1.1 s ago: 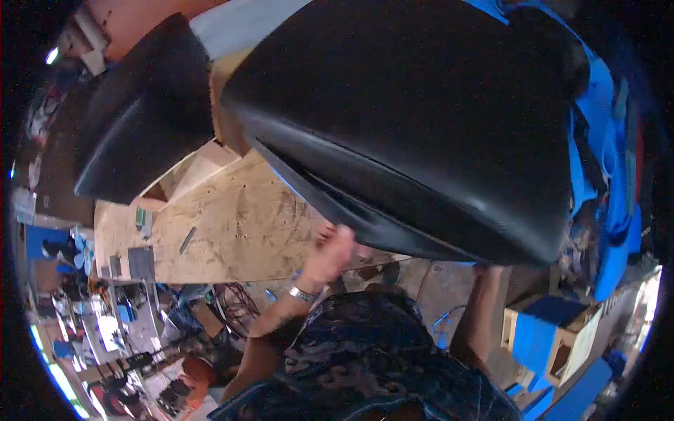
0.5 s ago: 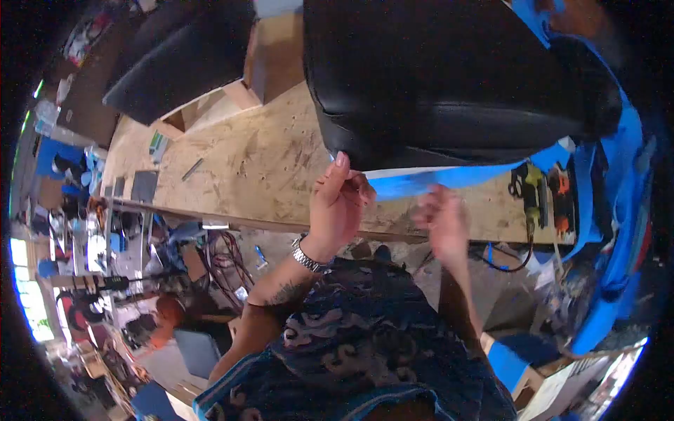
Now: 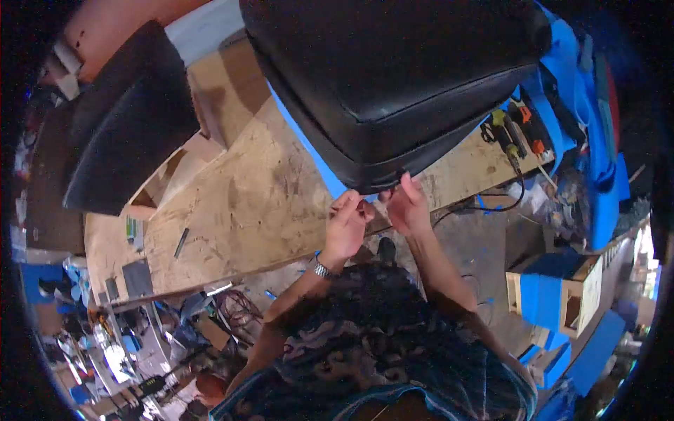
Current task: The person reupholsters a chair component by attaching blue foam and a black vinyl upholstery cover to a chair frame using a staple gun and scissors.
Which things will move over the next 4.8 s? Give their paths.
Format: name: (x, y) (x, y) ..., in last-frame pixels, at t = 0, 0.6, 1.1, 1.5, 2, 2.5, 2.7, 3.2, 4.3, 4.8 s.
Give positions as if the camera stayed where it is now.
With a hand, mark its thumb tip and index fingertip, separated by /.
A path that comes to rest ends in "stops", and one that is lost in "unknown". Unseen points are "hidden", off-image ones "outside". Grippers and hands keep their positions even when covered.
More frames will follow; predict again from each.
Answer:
chair component with black vinyl cover and blue foam: (395, 79) (383, 89) (405, 76) (403, 59) (431, 64) (408, 86) (399, 85) (390, 87) (391, 65) (403, 97)
left hand: (353, 197)/(361, 200) (407, 215)/(412, 208) (230, 81)/(246, 75) (281, 89)/(299, 84) (345, 109)/(359, 104) (360, 134)/(362, 147) (363, 151)/(365, 160) (364, 158)/(361, 161) (321, 89)/(336, 90) (356, 149)/(361, 155)
right hand: (405, 173)/(393, 170) (441, 179)/(438, 163) (500, 172)/(494, 167) (512, 143)/(516, 134) (446, 140)/(434, 141) (411, 152)/(404, 160) (409, 165)/(403, 165) (408, 167)/(405, 161) (437, 153)/(423, 153) (430, 155)/(418, 166)

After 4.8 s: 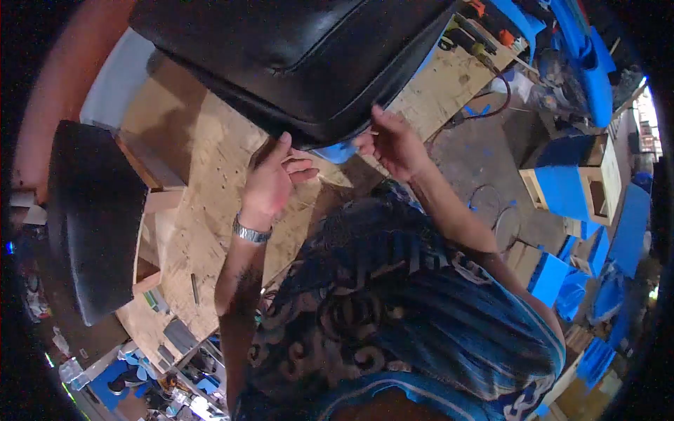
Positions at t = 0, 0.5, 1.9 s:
chair component with black vinyl cover and blue foam: (305, 53) (327, 51) (327, 51)
left hand: (285, 138)/(295, 140) (270, 138)/(267, 128) (418, 293)/(419, 295)
right hand: (377, 100)/(368, 120) (358, 147)/(361, 148) (387, 174)/(387, 170)

